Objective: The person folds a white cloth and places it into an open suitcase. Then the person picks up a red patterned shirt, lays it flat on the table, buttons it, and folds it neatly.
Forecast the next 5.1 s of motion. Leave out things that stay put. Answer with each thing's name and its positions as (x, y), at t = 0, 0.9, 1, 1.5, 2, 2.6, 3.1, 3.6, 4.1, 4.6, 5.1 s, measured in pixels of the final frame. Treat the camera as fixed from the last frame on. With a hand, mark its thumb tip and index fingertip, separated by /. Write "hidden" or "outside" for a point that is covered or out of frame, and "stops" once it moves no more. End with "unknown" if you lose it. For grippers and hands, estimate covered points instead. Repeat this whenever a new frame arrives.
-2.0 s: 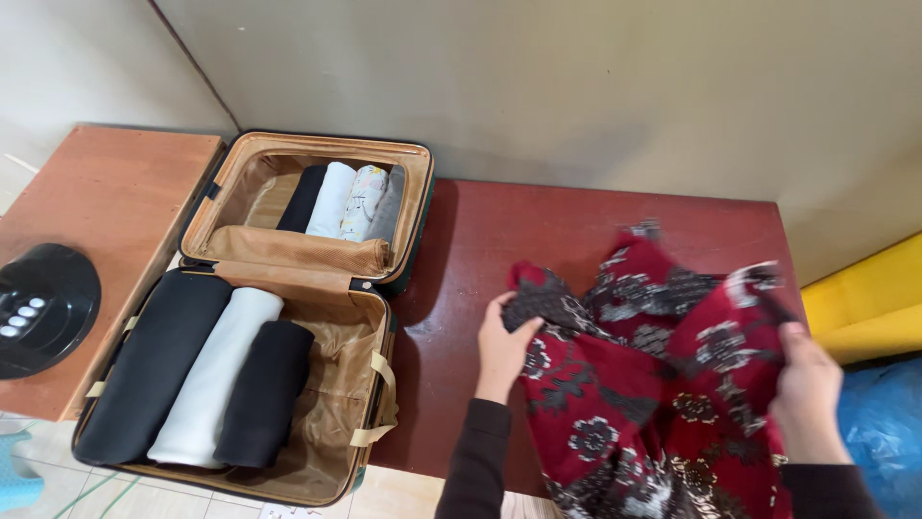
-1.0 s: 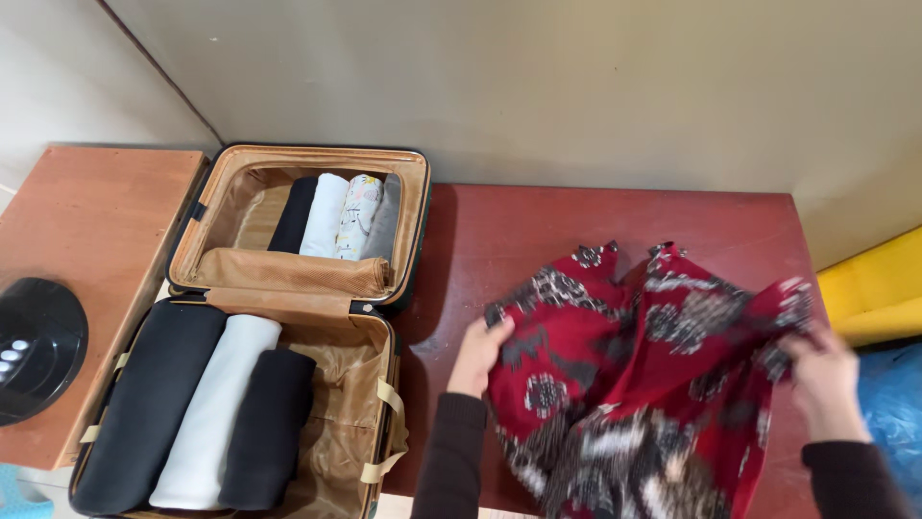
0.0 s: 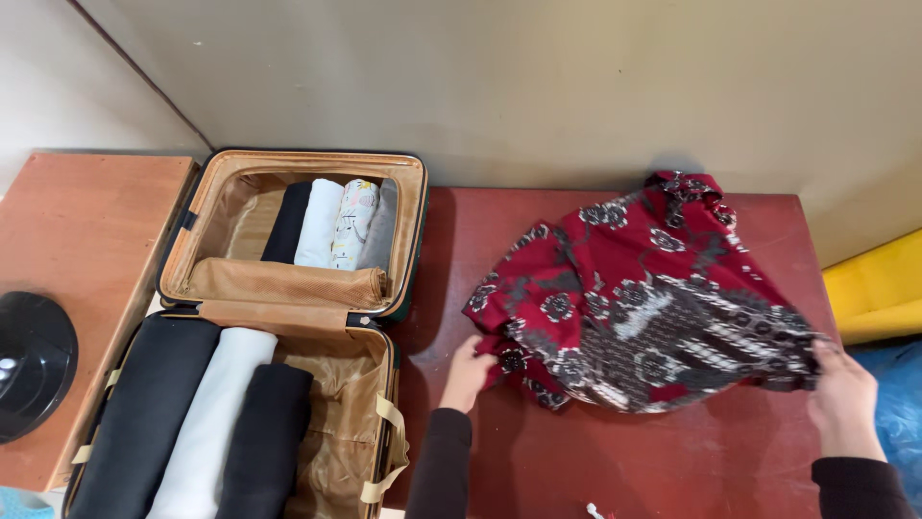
red patterned shirt: (641, 296) (662, 327) (666, 332) (677, 341) (631, 308) (619, 252) (650, 251) (635, 327) (631, 363) (634, 360) (638, 365)
left hand: (489, 354)/(486, 341) (549, 358)/(548, 330) (556, 360)/(554, 338) (496, 342)/(517, 365) (531, 305)/(534, 299) (517, 215)/(511, 201) (487, 273)/(490, 253) (475, 411)/(472, 404) (471, 460)/(456, 433) (553, 499)/(563, 469) outside/(542, 497)
right hand: (816, 336)/(812, 329) (839, 371)/(814, 371) (846, 372)/(820, 373) (888, 385)/(861, 379) (730, 326)/(747, 326) (749, 230)/(759, 219) (866, 295)/(858, 282) (790, 442)/(794, 430) (804, 507)/(834, 491) (624, 505)/(626, 479) (694, 508)/(693, 492)

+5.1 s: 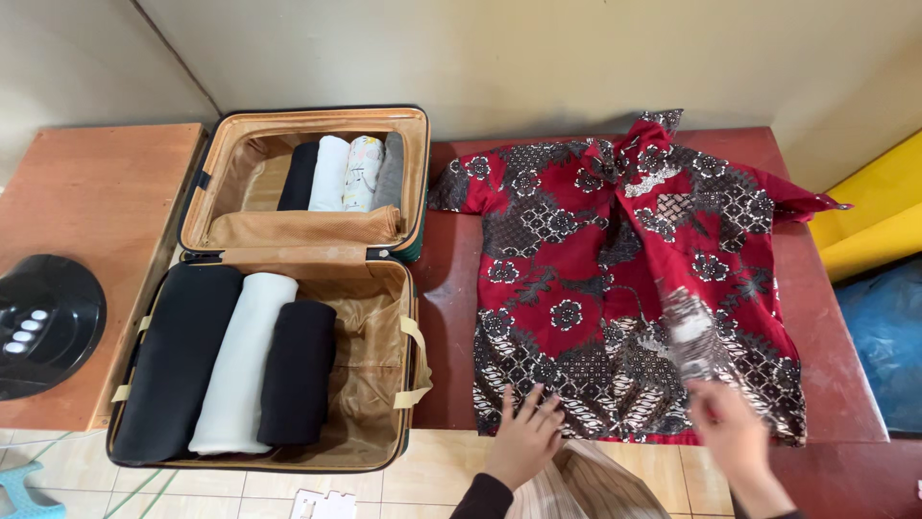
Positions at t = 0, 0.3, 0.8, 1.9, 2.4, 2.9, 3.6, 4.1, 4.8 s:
left hand: (558, 433)/(559, 410) (531, 436)/(537, 409) (524, 403)/(514, 369) (614, 381)/(607, 374) (626, 373)/(617, 368) (636, 373)/(633, 369) (604, 372)/(604, 370) (617, 368)/(622, 367) (620, 370)/(622, 368)
right hand: (697, 400)/(696, 387) (639, 422)/(631, 407) (726, 388)/(744, 358) (622, 368)/(643, 367) (649, 366)/(650, 358) (651, 367)/(646, 364) (642, 372)/(646, 369) (633, 379)/(636, 375) (638, 371)/(632, 369)

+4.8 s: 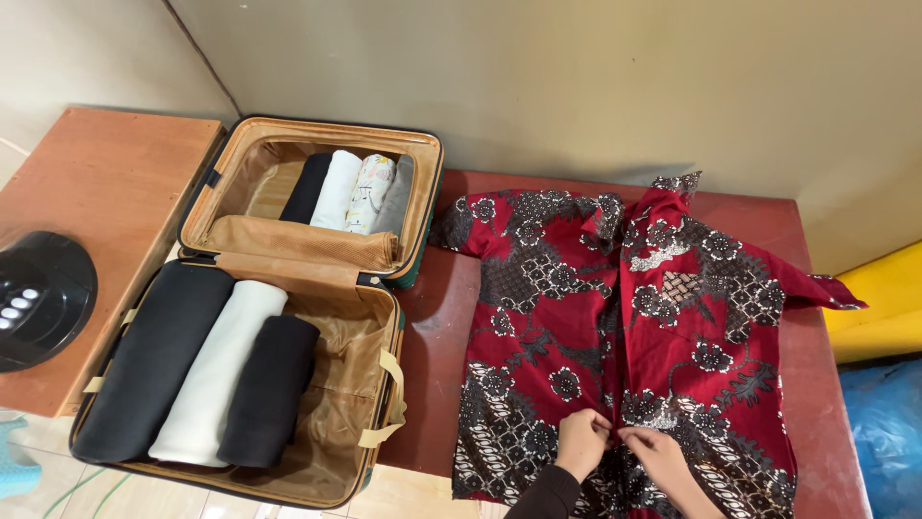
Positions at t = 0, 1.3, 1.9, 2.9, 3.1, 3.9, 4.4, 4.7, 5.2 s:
left hand: (603, 428)/(607, 426) (605, 430)/(601, 425) (614, 438)/(610, 416) (602, 384)/(603, 377) (598, 378)/(597, 373) (609, 372)/(606, 371) (615, 368)/(608, 372) (617, 367)/(608, 372) (610, 369)/(604, 372)
right hand: (622, 433)/(617, 428) (619, 434)/(618, 431) (620, 399)/(620, 382) (634, 383)/(642, 381) (634, 381)/(646, 378) (621, 387)/(628, 380) (625, 387)/(626, 376) stops

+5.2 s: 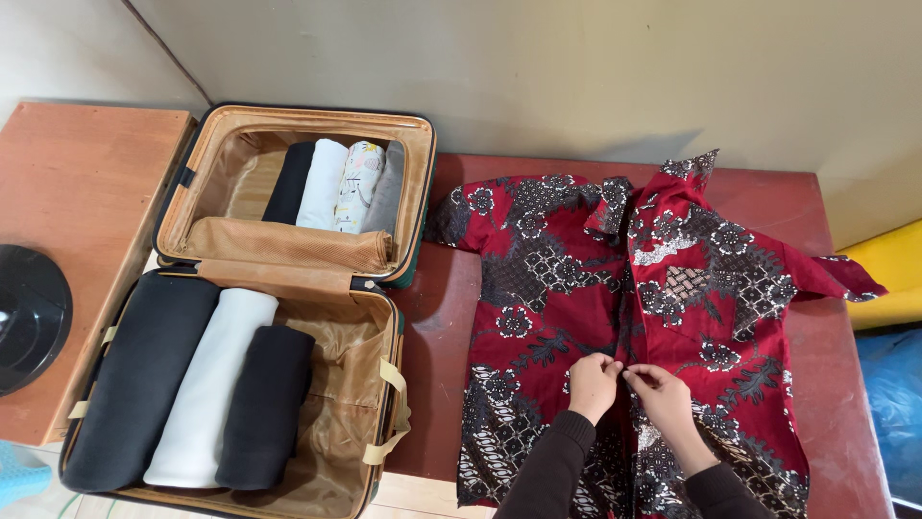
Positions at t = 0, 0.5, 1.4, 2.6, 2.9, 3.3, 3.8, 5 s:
red patterned shirt: (631, 333) (632, 333) (650, 299) (635, 423) (637, 419) stops
left hand: (619, 362)/(612, 364) (592, 358)/(592, 354) (466, 271)/(464, 274) (618, 424)/(616, 418) (615, 426)/(604, 415) (630, 409)/(623, 412) stops
right hand: (629, 375)/(629, 369) (660, 366)/(662, 356) (894, 287)/(892, 284) (632, 418)/(638, 409) (634, 424)/(650, 415) (647, 421)/(650, 412) (639, 422)/(643, 411) (641, 411)/(633, 412)

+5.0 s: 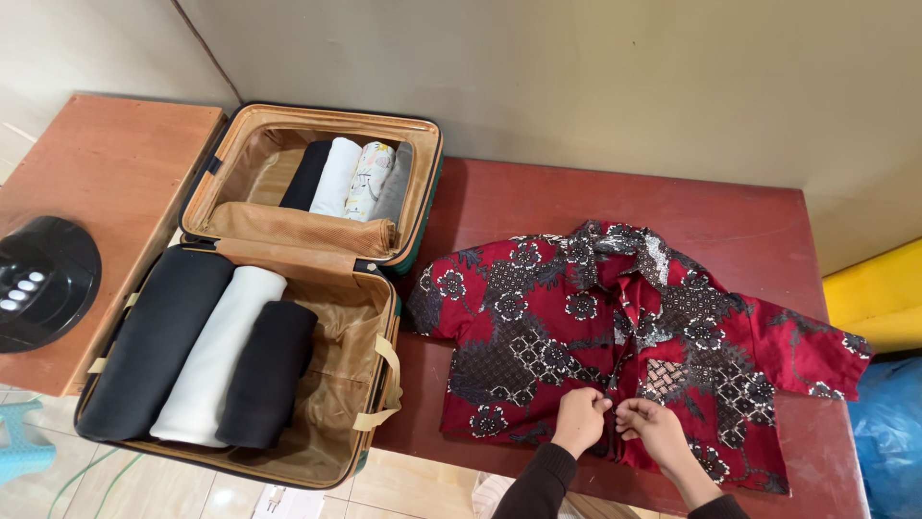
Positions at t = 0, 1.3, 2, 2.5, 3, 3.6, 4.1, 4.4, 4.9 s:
left hand: (608, 400)/(602, 402) (609, 357)/(603, 354) (613, 340)/(612, 341) (620, 349)/(611, 344) (609, 346)/(606, 346) (521, 341)/(510, 310) (612, 324)/(601, 314) (609, 323)/(609, 319) (602, 317)/(601, 310)
right hand: (622, 409)/(614, 410) (634, 372)/(635, 362) (624, 373)/(631, 359) (628, 369)/(621, 359) (627, 359)/(620, 359) (664, 375)/(685, 345) (623, 328)/(641, 315) (637, 335)/(631, 327) (630, 326)/(634, 324)

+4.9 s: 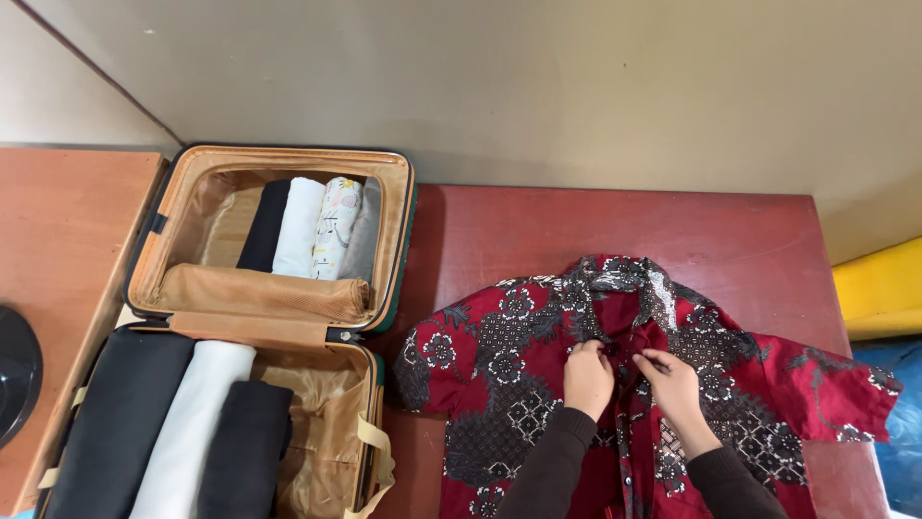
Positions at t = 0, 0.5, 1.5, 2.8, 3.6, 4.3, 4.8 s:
left hand: (607, 357)/(605, 349) (618, 345)/(615, 347) (621, 347)/(618, 343) (609, 328)/(611, 320) (629, 314)/(626, 322) (634, 319)/(629, 319) (632, 322)/(630, 321)
right hand: (637, 360)/(641, 355) (634, 362)/(637, 354) (631, 357)/(631, 349) (662, 338)/(663, 332) (643, 330)/(644, 319) (647, 322)/(642, 312) (646, 322)/(648, 305)

